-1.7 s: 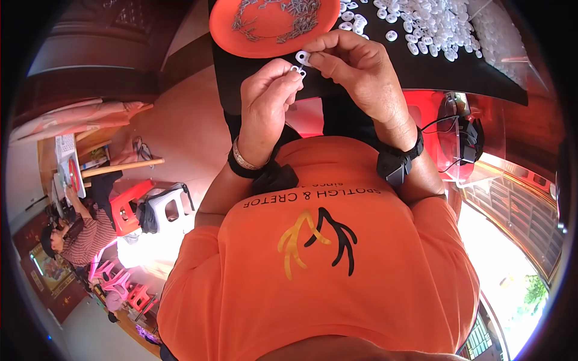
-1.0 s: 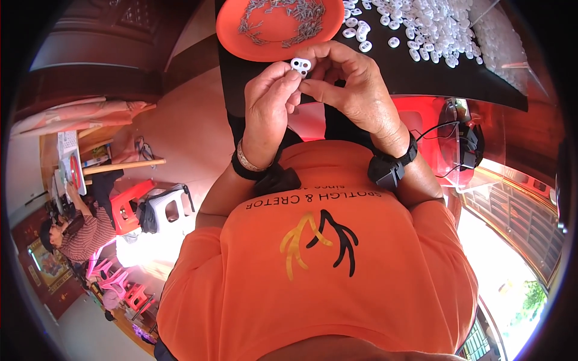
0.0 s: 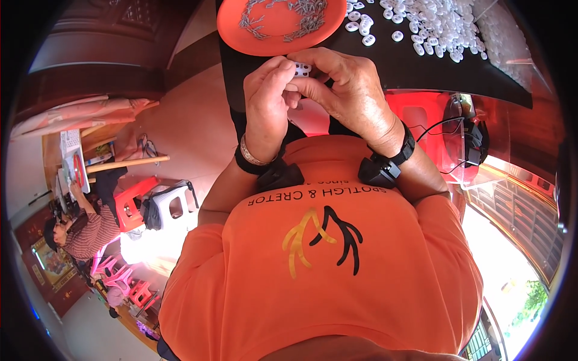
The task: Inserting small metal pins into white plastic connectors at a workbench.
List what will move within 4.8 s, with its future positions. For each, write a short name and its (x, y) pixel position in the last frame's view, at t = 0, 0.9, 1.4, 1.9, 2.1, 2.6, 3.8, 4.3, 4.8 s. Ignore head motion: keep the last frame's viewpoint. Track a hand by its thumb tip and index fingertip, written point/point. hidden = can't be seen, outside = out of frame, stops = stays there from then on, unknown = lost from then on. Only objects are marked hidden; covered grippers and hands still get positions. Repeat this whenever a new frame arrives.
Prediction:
white plastic two-ring insert: hidden hidden hidden hidden hidden outside (281, 68) (287, 71) (289, 71)
left hand: (284, 62)/(302, 69) (282, 66)/(297, 85) (289, 69)/(302, 86) (293, 71)/(304, 88) (295, 71)/(306, 89) (297, 72)/(308, 89) (277, 69)/(284, 79) (288, 76)/(287, 82) (289, 75)/(289, 83)

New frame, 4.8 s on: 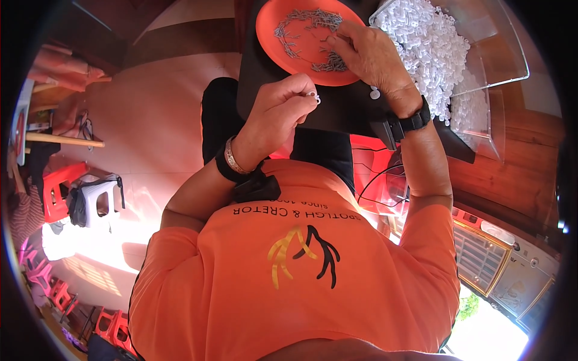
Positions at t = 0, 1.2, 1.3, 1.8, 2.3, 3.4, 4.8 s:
white plastic two-ring insert: (314, 97) (326, 100) (327, 99) (324, 102) (321, 99) (326, 99) hidden
small metal pin: (326, 42) (331, 98) (329, 98) (328, 97) (327, 96) (331, 95) hidden
white oval connector housing: (376, 84) (376, 84) (376, 84) (376, 84) (377, 82) (334, 108) (338, 90)
left hand: (313, 101)/(310, 108) (326, 102)/(322, 111) (327, 103)/(322, 112) (327, 105)/(321, 114) (322, 100)/(316, 110) (322, 98)/(325, 106) unknown
right hand: (333, 40)/(343, 39) (339, 92)/(330, 96) (336, 92)/(329, 97) (334, 99)/(334, 101) (382, 82)/(374, 69) (333, 117)/(328, 100) (345, 92)/(338, 82)

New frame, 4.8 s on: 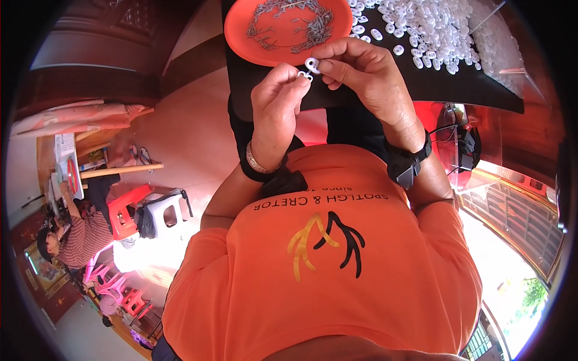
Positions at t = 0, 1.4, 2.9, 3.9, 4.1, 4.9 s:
white oval connector housing: (312, 65) (318, 78) hidden hidden hidden hidden
white plastic two-ring insert: hidden hidden hidden hidden (326, 57) (291, 73)
right hand: (323, 64)/(315, 57) (312, 95)/(313, 73) unknown

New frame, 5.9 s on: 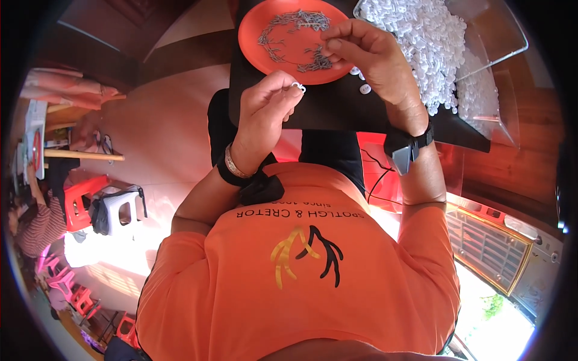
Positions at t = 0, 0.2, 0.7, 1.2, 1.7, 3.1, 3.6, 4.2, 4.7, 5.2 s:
white plastic two-ring insert: (299, 88) (312, 92) (309, 84) (298, 84) (300, 86) (300, 86) (318, 96) (304, 93) stops
small metal pin: hidden (332, 69) (317, 65) (314, 52) (302, 81) (306, 82) (324, 91) (310, 87) (307, 91) hidden
white oval connector housing: hidden hidden hidden hidden hidden (374, 61) (332, 82) (322, 80) (316, 85) (312, 89)
left hand: (299, 88)/(298, 98) (311, 93)/(309, 104) (305, 85)/(309, 94) (294, 84)/(297, 94) (300, 86)/(300, 97) (301, 88)/(301, 97) (315, 97)/(319, 102) (300, 92)/(300, 103) (298, 95)/(296, 108) (301, 96)/(299, 109)
right hand: (334, 43)/(328, 40) (342, 60)/(333, 66) (326, 56)/(319, 63) (323, 48)/(325, 55) (308, 75)/(309, 80) (373, 64)/(372, 59) (343, 83)/(337, 73) (334, 81)/(327, 76) (324, 89)/(322, 82) (323, 93)/(320, 86)

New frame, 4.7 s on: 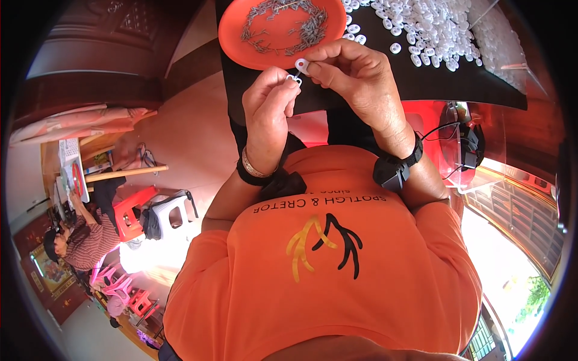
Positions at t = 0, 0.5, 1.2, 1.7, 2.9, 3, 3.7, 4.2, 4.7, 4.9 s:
white plastic two-ring insert: (294, 80) (297, 79) (301, 78) (305, 88) hidden hidden hidden hidden hidden hidden
white oval connector housing: (303, 66) (301, 71) (301, 70) (305, 79) (299, 91) hidden hidden hidden hidden hidden
left hand: (289, 81)/(291, 94) (291, 81)/(294, 94) (294, 76)/(302, 84) (294, 73)/(308, 85) (281, 82)/(294, 96) (279, 83)/(293, 97) (286, 80)/(300, 93) (302, 81)/(309, 95) stops
right hand: (311, 68)/(308, 60) (312, 72)/(309, 65) (305, 89)/(306, 69) (304, 98)/(304, 70) (303, 98)/(306, 80) (303, 99)/(303, 80) (339, 85)/(339, 68) (469, 10)/(466, 0) outside (392, 14)/(375, 8)

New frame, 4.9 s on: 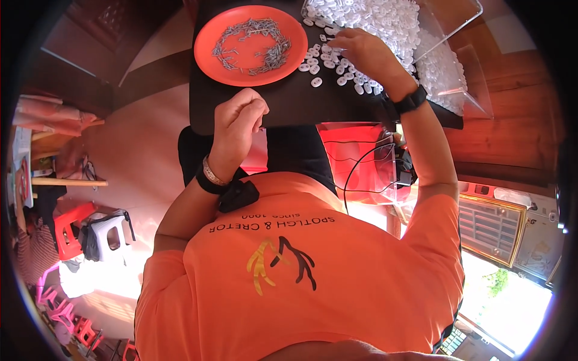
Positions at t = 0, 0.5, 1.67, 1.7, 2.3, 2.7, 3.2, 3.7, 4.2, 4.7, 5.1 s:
white plastic two-ring insert: hidden hidden (268, 105) (267, 104) (245, 96) (247, 98) (239, 95) (252, 101) (255, 106) stops
left hand: (259, 103)/(263, 116) (260, 104)/(264, 117) (258, 94)/(269, 106) (259, 95)/(269, 106) (240, 94)/(246, 105) (245, 100)/(247, 110) (237, 96)/(241, 104) (251, 101)/(256, 110) (254, 106)/(255, 117) (257, 113)/(256, 122) (255, 111)/(254, 122)
right hand: (346, 50)/(333, 44) (335, 45)/(333, 40) (273, 109)/(271, 98) (272, 108)/(272, 95) (253, 49)/(253, 46) (241, 45)/(244, 41) (255, 46)/(249, 41) (264, 87)/(262, 93) (260, 95)/(259, 98) (260, 106)/(268, 108) (265, 100)/(262, 106)

